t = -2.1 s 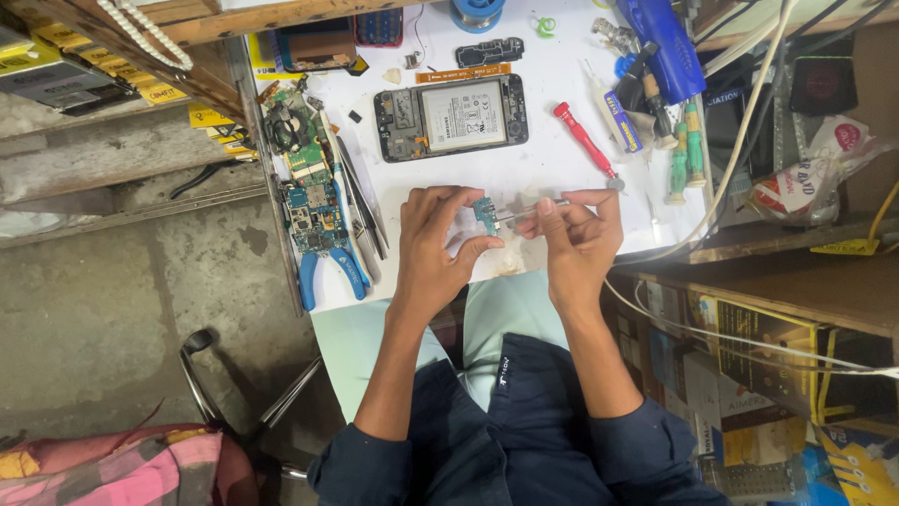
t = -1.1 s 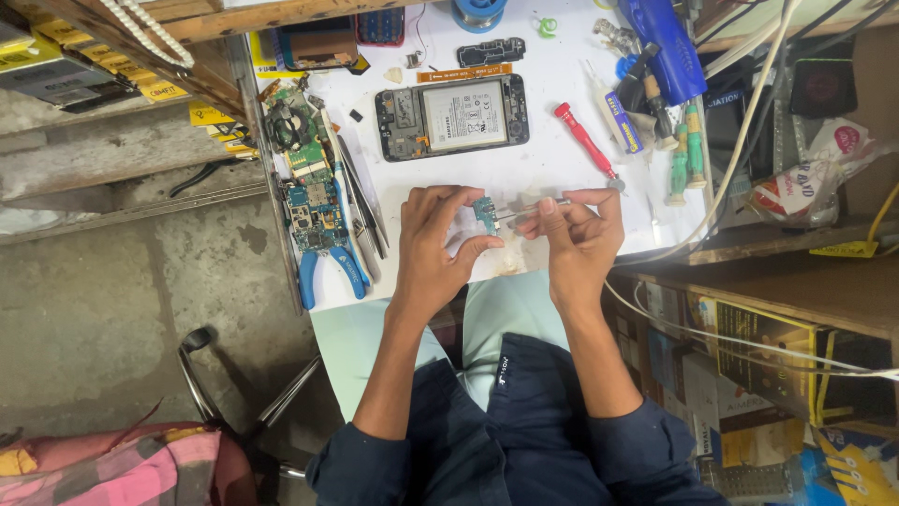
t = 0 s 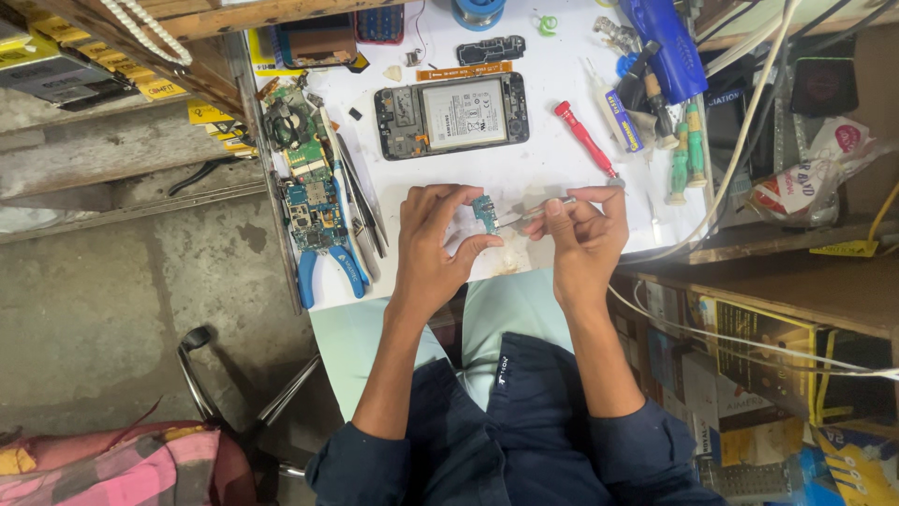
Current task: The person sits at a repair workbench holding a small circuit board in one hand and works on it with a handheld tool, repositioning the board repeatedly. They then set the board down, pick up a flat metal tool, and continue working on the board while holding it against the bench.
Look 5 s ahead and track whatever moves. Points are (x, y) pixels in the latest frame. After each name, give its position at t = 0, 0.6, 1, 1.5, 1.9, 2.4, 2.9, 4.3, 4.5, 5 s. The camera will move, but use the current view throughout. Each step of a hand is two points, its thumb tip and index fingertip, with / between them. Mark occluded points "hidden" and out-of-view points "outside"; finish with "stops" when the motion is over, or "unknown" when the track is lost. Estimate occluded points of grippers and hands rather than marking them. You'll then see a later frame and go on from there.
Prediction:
small blue circuit board: (485, 214) (486, 214) (486, 213) (482, 210) (469, 208) (457, 213) (445, 219) (442, 196) stops
thin metal tweezers: (537, 212) (534, 207) (535, 206) (549, 200) (550, 199) (550, 199) (549, 199) (544, 203) stops
left hand: (502, 242)/(476, 193) (502, 244)/(478, 194) (502, 243)/(478, 193) (497, 233)/(475, 185) (481, 223)/(467, 186) (486, 232)/(492, 207) (499, 264)/(490, 244) (446, 230)/(439, 165) (447, 227)/(446, 169) (444, 230)/(446, 179)
right hand: (551, 199)/(571, 194) (547, 197)/(570, 193) (548, 197)/(571, 192) (564, 192)/(581, 187) (566, 191)/(583, 185) (567, 191)/(584, 186) (568, 191)/(584, 186) (559, 194)/(578, 189) stops

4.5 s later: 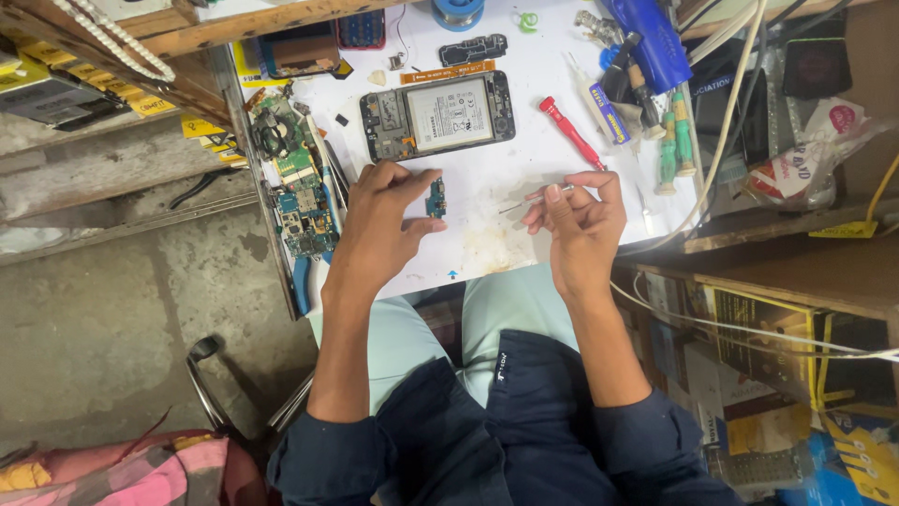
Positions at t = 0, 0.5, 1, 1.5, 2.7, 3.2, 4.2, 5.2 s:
small blue circuit board: (435, 198) (435, 197) (474, 225) stops
thin metal tweezers: (537, 198) (535, 199) (522, 204) (518, 205) (519, 207) (527, 203) (517, 200) (521, 197)
left hand: (442, 228)/(438, 170) (440, 230)/(438, 180) (483, 250)/(465, 206) (492, 252)/(473, 208) stops
right hand: (552, 188)/(568, 181) (548, 190)/(565, 180) (540, 195)/(556, 183) (530, 195)/(547, 185) (531, 196)/(550, 189) (541, 191)/(556, 186) (527, 194)/(547, 186) (533, 186)/(551, 181)

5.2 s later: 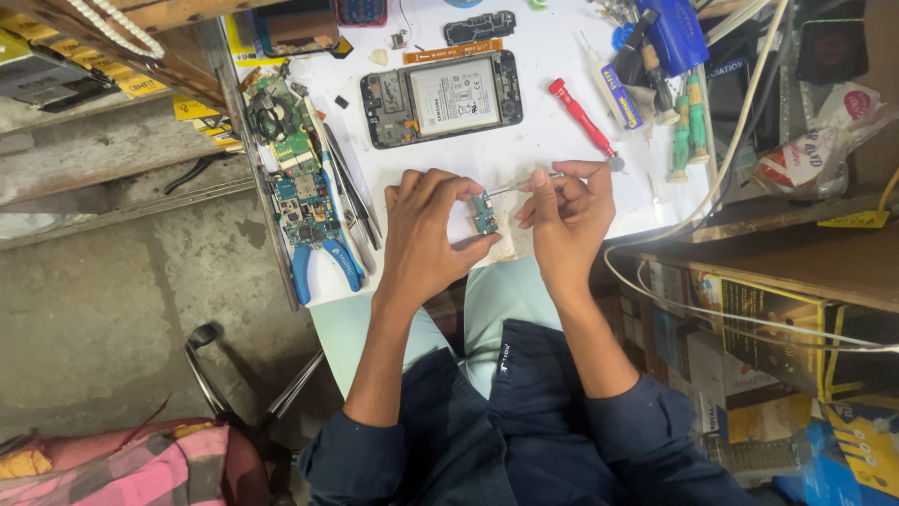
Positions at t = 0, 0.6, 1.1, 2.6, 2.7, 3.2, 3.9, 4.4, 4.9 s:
right hand: (538, 173)/(557, 168) (555, 168)/(569, 164) (555, 169)/(568, 163) (553, 170)/(567, 165) (554, 170)/(567, 164) (553, 171)/(567, 165) (543, 175)/(554, 162) (524, 174)/(537, 159) (518, 173)/(532, 160)

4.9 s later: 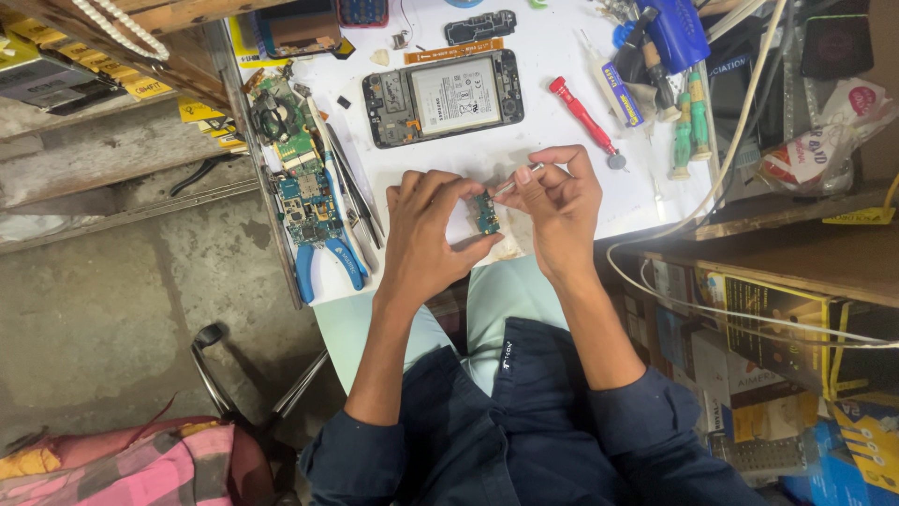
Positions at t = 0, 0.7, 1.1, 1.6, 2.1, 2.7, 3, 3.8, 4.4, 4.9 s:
right hand: (520, 171)/(534, 158) (520, 172)/(533, 159) (545, 168)/(563, 158) (531, 171)/(550, 161) (532, 170)/(550, 161) (535, 168)/(552, 160) (535, 167)/(553, 159) (540, 172)/(556, 162) (529, 176)/(548, 166) (530, 176)/(549, 167)

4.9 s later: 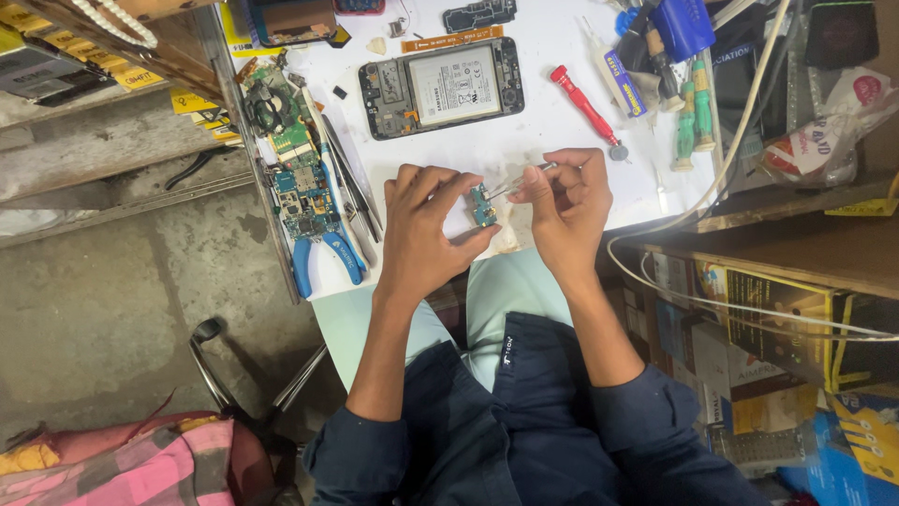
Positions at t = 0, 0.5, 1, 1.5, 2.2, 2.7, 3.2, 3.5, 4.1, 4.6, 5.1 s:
small blue circuit board: (482, 205) (481, 206) (480, 207) (485, 203) (483, 204) (481, 204) (481, 203) (481, 203) (481, 204) (482, 204) (464, 199)
thin metal tweezers: (520, 181) (516, 179) (515, 180) (537, 173) stops
left hand: (492, 233)/(478, 183) (487, 234)/(479, 183) (488, 234)/(479, 184) (497, 231)/(476, 181) (496, 234)/(475, 182) (492, 232)/(475, 181) (491, 233)/(476, 182) (492, 233)/(477, 182) (491, 234)/(477, 182) (492, 233)/(478, 182) (478, 235)/(456, 173)
right hand: (530, 168)/(549, 159) (526, 170)/(545, 160) (523, 169)/(543, 159) (551, 159)/(565, 147) (554, 158)/(568, 147) (554, 158)/(568, 147) (554, 159)/(568, 146) (553, 160)/(567, 147) (547, 158)/(561, 146) (544, 158)/(560, 148) (552, 157)/(566, 146)

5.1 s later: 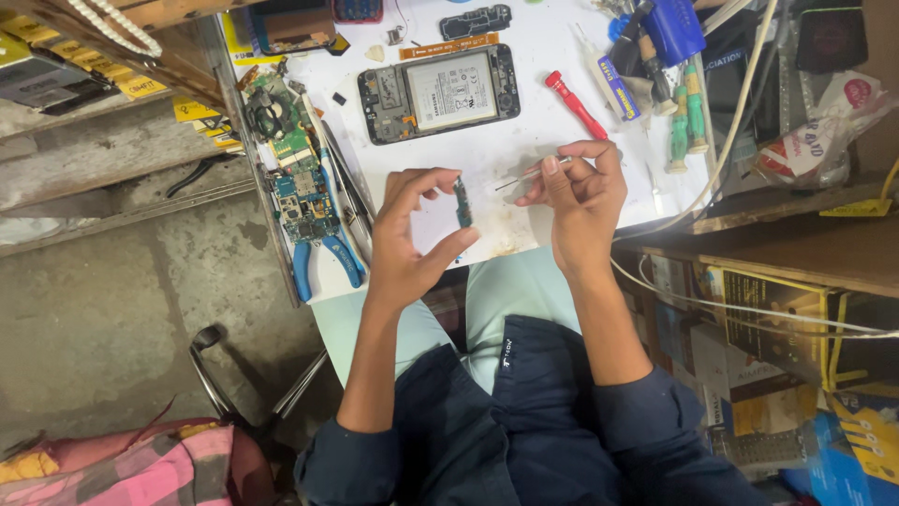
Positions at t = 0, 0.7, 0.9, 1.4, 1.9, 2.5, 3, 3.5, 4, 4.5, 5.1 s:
small blue circuit board: (462, 202) (442, 222) (443, 222) (447, 218) stops
left hand: (476, 238)/(454, 177) (402, 236)/(467, 212) (402, 236)/(467, 211) (405, 231)/(471, 207) (407, 231)/(471, 206) (406, 234)/(472, 205) (406, 234)/(471, 206) (405, 235)/(471, 206) (409, 236)/(470, 213) (409, 235)/(472, 210) (412, 235)/(476, 205)

